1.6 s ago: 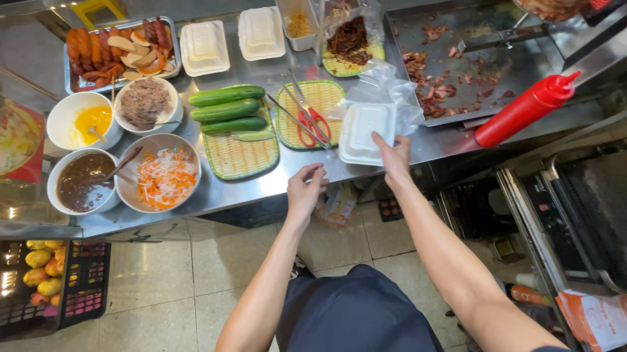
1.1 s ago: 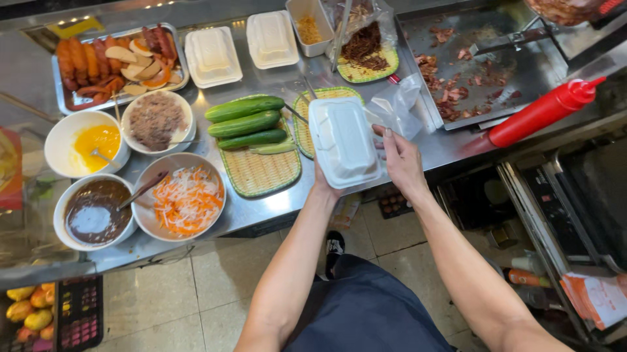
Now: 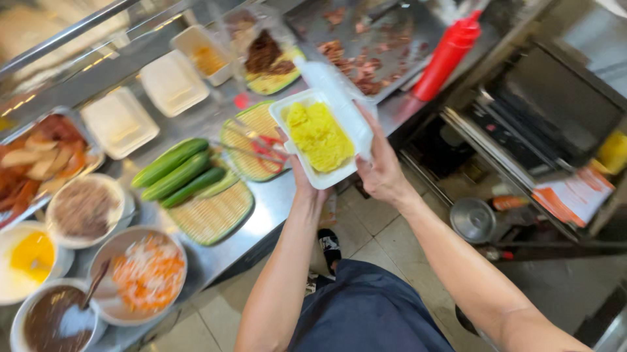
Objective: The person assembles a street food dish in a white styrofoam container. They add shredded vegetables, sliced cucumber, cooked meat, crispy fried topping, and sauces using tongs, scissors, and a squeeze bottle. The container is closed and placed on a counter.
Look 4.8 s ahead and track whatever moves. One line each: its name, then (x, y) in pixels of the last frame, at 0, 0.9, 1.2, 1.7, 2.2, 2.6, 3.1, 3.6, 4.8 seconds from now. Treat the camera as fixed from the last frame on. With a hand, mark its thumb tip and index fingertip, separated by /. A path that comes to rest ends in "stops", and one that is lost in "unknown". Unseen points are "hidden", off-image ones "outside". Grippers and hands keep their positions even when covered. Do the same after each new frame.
white styrofoam clamshell container: (321, 132) (44, 329) outside (34, 319) (30, 327) (37, 329) (30, 292) outside (20, 281)
long metal spoon: (123, 217) (123, 217) (104, 231) (112, 187) (111, 223) (108, 227) (85, 225) (125, 256) (100, 230)
left hand: (282, 139)/(311, 120) outside/(57, 330) outside outside/(40, 329) outside/(38, 338) outside/(42, 342) (22, 345)/(46, 306) outside/(19, 296) outside/(24, 284)
right hand: (354, 151)/(360, 108) (132, 220)/(121, 202) (94, 241)/(84, 236) (99, 194)/(96, 191) (104, 234)/(94, 232) (98, 234)/(90, 233) (94, 228)/(79, 226) (146, 259)/(116, 264) (106, 232)/(92, 233)

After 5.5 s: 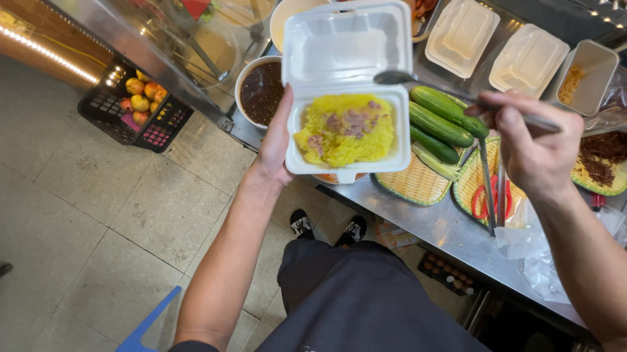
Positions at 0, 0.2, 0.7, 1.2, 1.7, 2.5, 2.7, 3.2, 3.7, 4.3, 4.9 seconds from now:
white styrofoam clamshell container: (347, 93) (294, 92) (283, 103) (286, 105) (302, 95) (306, 107) (303, 109) (330, 129) (575, 226) (618, 257) (550, 229)
long metal spoon: (456, 95) (429, 70) (374, 89) (365, 93) (356, 128) (399, 109) (397, 113) (388, 105) hidden hidden (357, 96)
left hand: (286, 90)/(324, 84) (246, 107)/(283, 92) (232, 121)/(264, 103) (236, 123)/(267, 105) (257, 106)/(288, 90) (257, 120)/(299, 109) (253, 125)/(295, 113) (265, 138)/(300, 118) (536, 201)/(556, 202) (583, 235)/(601, 244) (514, 211)/(538, 221)
right hand: (494, 117)/(483, 105) (455, 75)/(445, 66) (374, 98)/(374, 88) (367, 98)/(364, 89) (385, 150)/(378, 137) (420, 107)/(405, 104) (422, 126)/(409, 118) (392, 118)/(396, 100) outside outside outside

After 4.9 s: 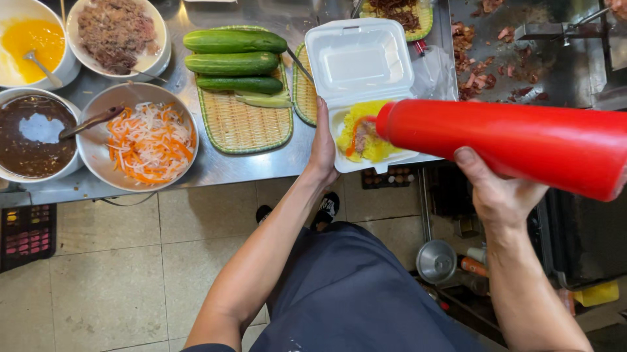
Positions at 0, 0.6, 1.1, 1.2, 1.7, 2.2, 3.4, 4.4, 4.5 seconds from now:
white styrofoam clamshell container: (362, 96) (353, 100) (410, 91) (421, 85) (381, 74) (255, 127) (318, 140) (329, 104) (329, 104)
red squeeze bottle: (500, 140) (512, 151) (579, 144) (565, 145) (601, 143) (544, 163) stops
red-handled scissors: (335, 95) (335, 95) (335, 95) (335, 95) (335, 95) (335, 95) (367, 98) (384, 137) (370, 135)
left hand: (320, 101)/(357, 95) (299, 106)/(337, 98) (358, 92)/(391, 88) (373, 88)/(402, 83) (331, 88)/(354, 73) (207, 151)/(234, 124) (275, 152)/(299, 143) (289, 124)/(280, 118) (280, 121)/(270, 118)
right hand: (457, 156)/(497, 131) (498, 161)/(552, 141) (592, 150)/(579, 135) (597, 150)/(561, 137) (588, 147)/(519, 148) (360, 150)/(357, 157) (363, 116)/(376, 92) (377, 152)/(391, 130) (364, 157)/(378, 134)

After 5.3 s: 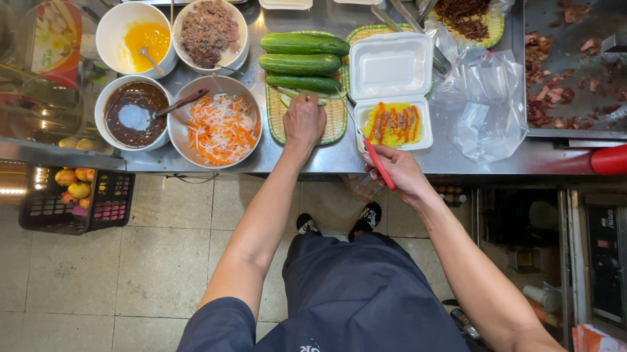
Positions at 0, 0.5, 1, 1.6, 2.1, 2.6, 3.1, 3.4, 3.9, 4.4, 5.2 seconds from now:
white styrofoam clamshell container: (391, 94) (391, 94) (391, 94) (391, 94) (391, 94) (391, 94) (398, 78) (393, 95) (348, 123) (171, 150) (156, 194)
red-handled scissors: (366, 145) (352, 146) (357, 147) (356, 150) (400, 168) (433, 172) (463, 148) (452, 135) (472, 157) stops
metal tongs: (409, 26) (409, 26) (409, 26) (409, 26) (409, 26) (409, 26) (409, 26) (409, 26) (398, 29) (412, 20) (257, 126)
bunch of cucumber strips: (297, 96) (289, 96) (290, 109) (293, 108) (364, 112) (391, 109) (404, 105) (394, 121) (354, 149) (184, 191) (169, 223)
left hand: (322, 109)/(315, 101) (308, 114)/(304, 106) (305, 126)/(296, 118) (307, 125)/(298, 131) (347, 119)/(347, 116) (376, 112)/(378, 110) (368, 106)/(361, 115) (365, 107)/(362, 122) (307, 147)/(328, 135) (132, 212)/(161, 171) (125, 246)/(148, 210)
right hand: (367, 156)/(362, 150) (353, 156)/(347, 153) (358, 159)/(353, 152) (359, 165)/(355, 155) (419, 175)/(394, 178) (451, 174)/(424, 180) (462, 163)/(471, 150) (466, 151)/(478, 135) (407, 68)/(419, 52) (424, 34)/(441, 21) (268, 138)/(267, 119)

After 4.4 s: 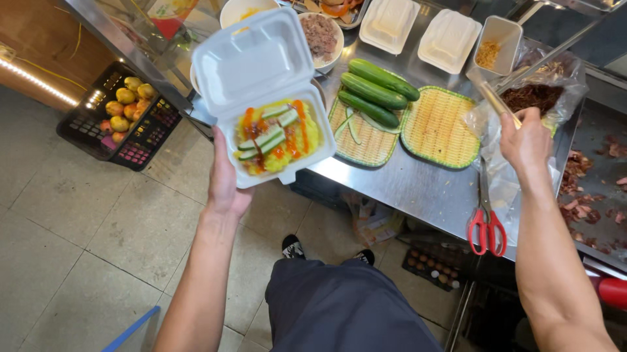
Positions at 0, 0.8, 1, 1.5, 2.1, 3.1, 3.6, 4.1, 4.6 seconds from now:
white styrofoam clamshell container: (265, 100) (222, 132) (229, 124) (264, 97) (309, 96) (537, 182) (548, 186) (557, 185) (561, 182)
metal tongs: (496, 100) (339, 117) (348, 107) (345, 130) (448, 153) outside outside outside outside
bunch of cucumber strips: (266, 134) (223, 159) (229, 148) hidden hidden hidden hidden hidden hidden
portion of shredded carrot and radish: hidden (283, 111) (279, 102) (272, 118) (320, 127) (556, 213) (558, 209) hidden hidden
portion of cooked meat slices: hidden hidden hidden hidden hidden outside outside (601, 207) (559, 206)
left hand: (217, 129)/(249, 112) (176, 159)/(206, 141) (184, 150)/(212, 131) (213, 127)/(245, 109) (262, 114)/(294, 103) (522, 176)/(541, 188) (533, 174)/(548, 190) (543, 166)/(554, 184) (544, 167)/(554, 182)
right hand: (502, 115)/(520, 112) (347, 130)/(353, 114) (363, 128)/(371, 110) (357, 162)/(365, 133) (458, 188)/(467, 175) (626, 247)/outside outside outside outside

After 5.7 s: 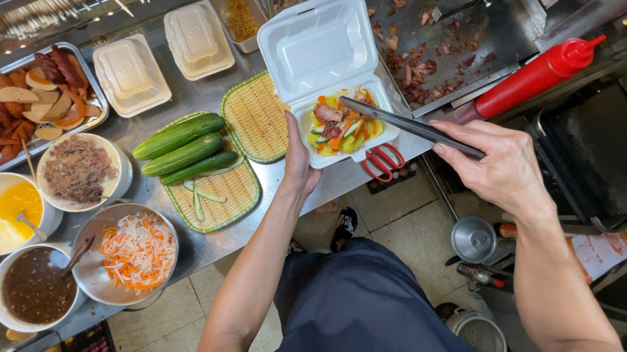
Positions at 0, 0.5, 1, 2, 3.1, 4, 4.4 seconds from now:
white styrofoam clamshell container: (329, 80) (333, 86) (350, 90) (361, 85) (160, 169) (41, 210) (43, 210)
metal tongs: (413, 127) (419, 133) (451, 140) (489, 70) (279, 120) (55, 36) outside
portion of cooked meat slices: (330, 118) (337, 120) (353, 122) (368, 113) (190, 194) (86, 233) (86, 232)
left hand: (288, 115)/(318, 102) (289, 117)/(320, 105) (303, 116)/(335, 108) (330, 115)/(351, 103) (127, 227)/(163, 185) (15, 280)/(53, 223) (12, 279)/(50, 224)
right hand: (436, 150)/(436, 122) (439, 155)/(444, 127) (467, 172)/(472, 140) (500, 86)/(505, 68) (323, 132)/(301, 102) unknown

